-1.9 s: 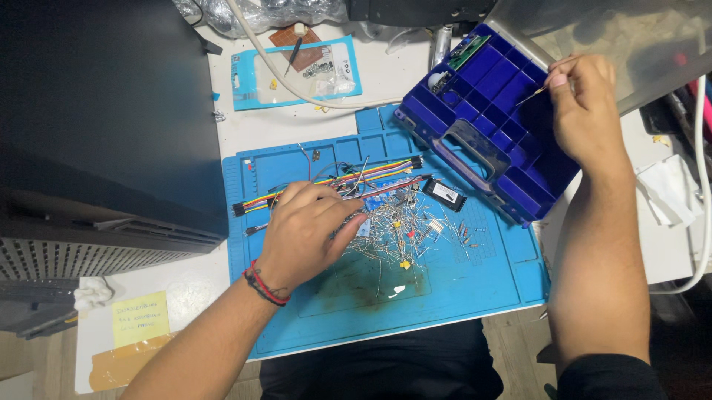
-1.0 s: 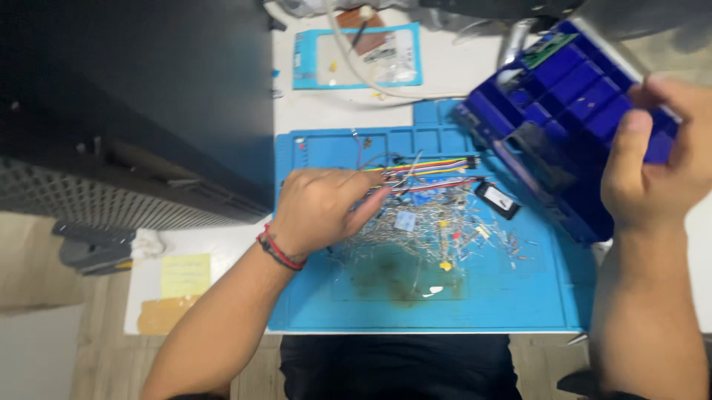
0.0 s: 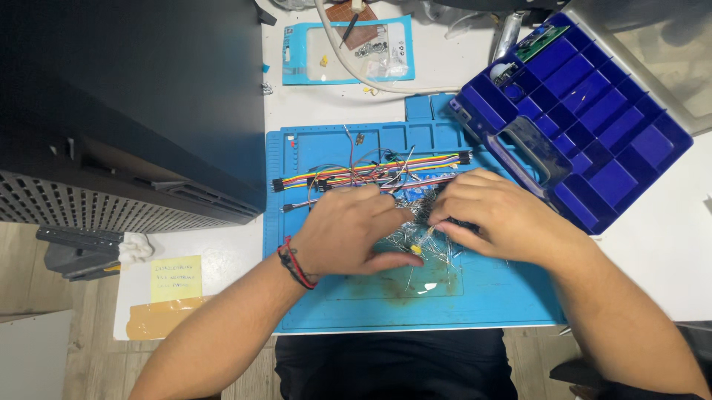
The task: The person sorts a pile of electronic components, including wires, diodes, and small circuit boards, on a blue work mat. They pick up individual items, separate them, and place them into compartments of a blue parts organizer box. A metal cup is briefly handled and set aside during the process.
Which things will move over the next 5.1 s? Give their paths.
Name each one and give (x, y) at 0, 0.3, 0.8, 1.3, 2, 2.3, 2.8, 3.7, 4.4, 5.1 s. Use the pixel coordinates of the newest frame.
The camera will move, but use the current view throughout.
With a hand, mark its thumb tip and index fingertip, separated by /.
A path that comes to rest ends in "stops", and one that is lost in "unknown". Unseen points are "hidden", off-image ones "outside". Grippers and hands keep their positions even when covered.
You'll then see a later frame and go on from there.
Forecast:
bunch of yellow LEDs: (418, 248) (420, 229) (413, 216) (418, 208) (416, 203) (415, 200) (417, 203) (421, 197) (585, 91) (585, 91)
left hand: (419, 263)/(409, 219) (418, 241)/(417, 226) (410, 221)/(422, 203) (402, 213)/(416, 201) (404, 207)/(410, 198) (402, 206)/(410, 194) (403, 206)/(408, 202) (400, 207)/(409, 194) (398, 201)/(402, 188) (391, 228)/(391, 210)
right hand: (433, 227)/(436, 228) (429, 221)/(426, 225) (432, 207)/(430, 205) (426, 203)/(427, 205) (420, 197)/(416, 197) (422, 197)/(418, 197) (420, 200)/(414, 199) (425, 192)/(420, 195) (654, 68)/(684, 21) (435, 192)/(431, 185)

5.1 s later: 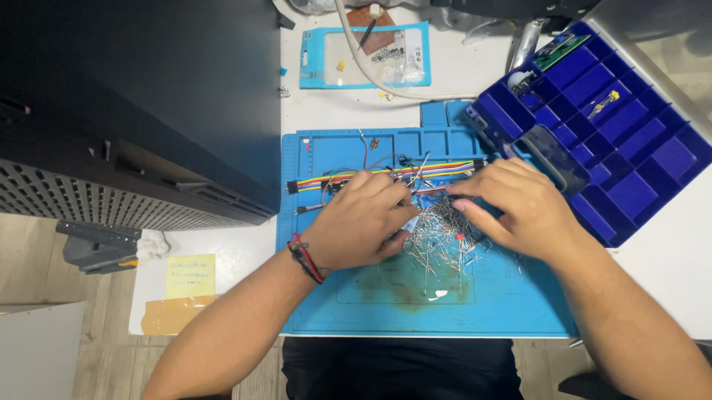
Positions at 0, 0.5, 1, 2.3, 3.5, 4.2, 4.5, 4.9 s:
left hand: (405, 234)/(405, 216) (422, 232)/(427, 211) (379, 185)/(398, 185) (389, 198)/(418, 187) (371, 185)/(390, 163) (418, 227)/(416, 198) (412, 210)/(421, 203) (410, 211)/(420, 206)
right hand: (451, 199)/(447, 192) (439, 215)/(430, 207) (452, 186)/(454, 186) (391, 341)/(397, 278) (399, 256)/(397, 218) (427, 208)/(425, 205) (430, 202)/(429, 200) (425, 205)/(426, 198)

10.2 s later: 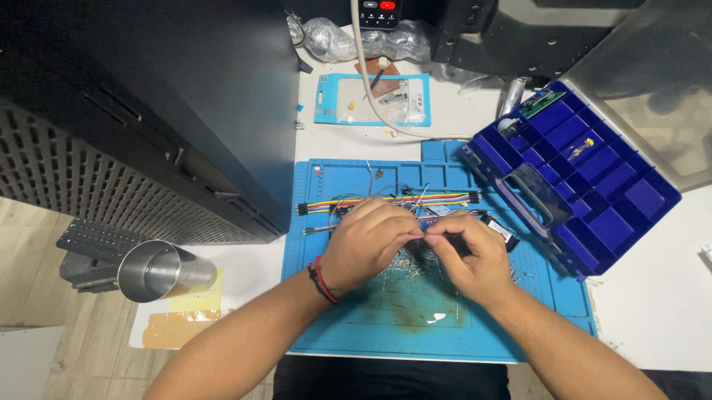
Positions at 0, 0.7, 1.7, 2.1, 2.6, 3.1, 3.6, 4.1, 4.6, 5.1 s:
left hand: (417, 232)/(418, 230) (422, 229)/(424, 226) (417, 230)/(421, 226) (418, 231)/(421, 227) (419, 229)/(423, 226) (420, 230)/(418, 223) (423, 234)/(418, 231) (425, 237)/(419, 233) (407, 229)/(419, 226) (404, 245)/(403, 239)
right hand: (429, 233)/(429, 233) (432, 228)/(436, 227) (435, 229)/(436, 231) (432, 228)/(435, 224) (429, 228)/(434, 225) (439, 228)/(443, 230) (630, 128)/(669, 114) (615, 139)/(629, 122) (479, 224)/(483, 207) (422, 256)/(428, 242)

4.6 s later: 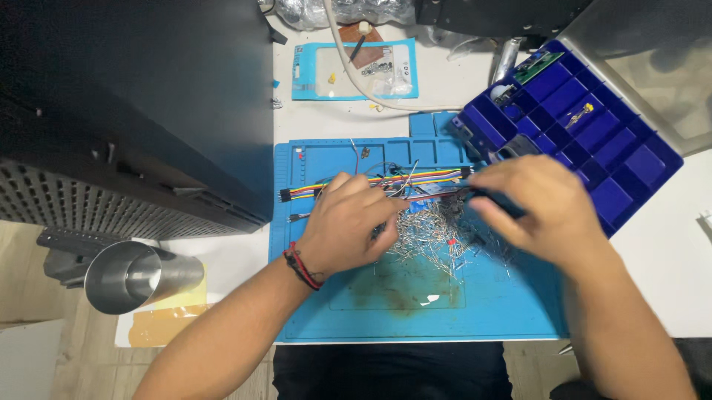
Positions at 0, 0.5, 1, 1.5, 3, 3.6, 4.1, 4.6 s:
left hand: (394, 212)/(406, 208) (392, 228)/(391, 221) (405, 225)/(399, 220) (407, 220)/(413, 215) (408, 215)/(408, 203) (398, 209)/(410, 203) (407, 240)/(407, 228) (405, 220)/(394, 221)
right hand: (470, 203)/(474, 184) (411, 238)/(418, 223) (419, 219)/(421, 218) (421, 217)/(419, 214) (630, 114)/(622, 125) (647, 106)/(672, 62) (458, 204)/(454, 190) (428, 231)/(428, 216)

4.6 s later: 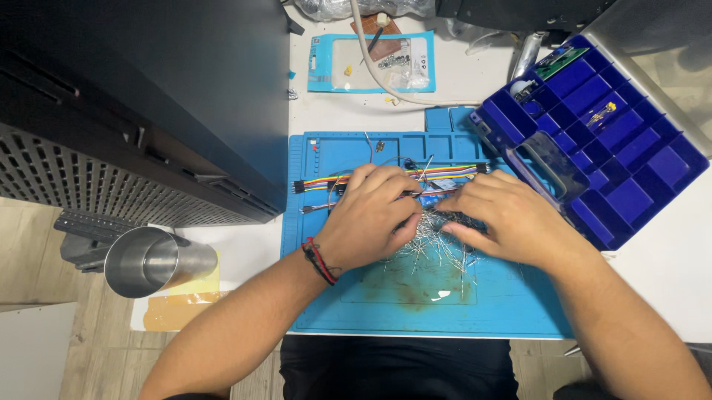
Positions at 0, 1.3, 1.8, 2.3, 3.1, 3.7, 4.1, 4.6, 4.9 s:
small diode with leads: hidden (431, 211) (431, 211) (432, 210) (431, 214) (570, 140) (631, 126) hidden hidden
left hand: (420, 214)/(408, 214) (422, 209)/(422, 207) (422, 210)/(418, 209) (424, 211)/(420, 208) (426, 214)/(423, 213) (429, 213)/(423, 207) (430, 215)/(425, 208) stops
right hand: (443, 226)/(443, 211) (436, 209)/(435, 207) (437, 208)/(435, 207) (437, 209)/(436, 205) (434, 215)/(432, 212) (585, 135)/(618, 120) (649, 122)/(667, 101) (691, 104)/(700, 86) (649, 125)/(658, 104)

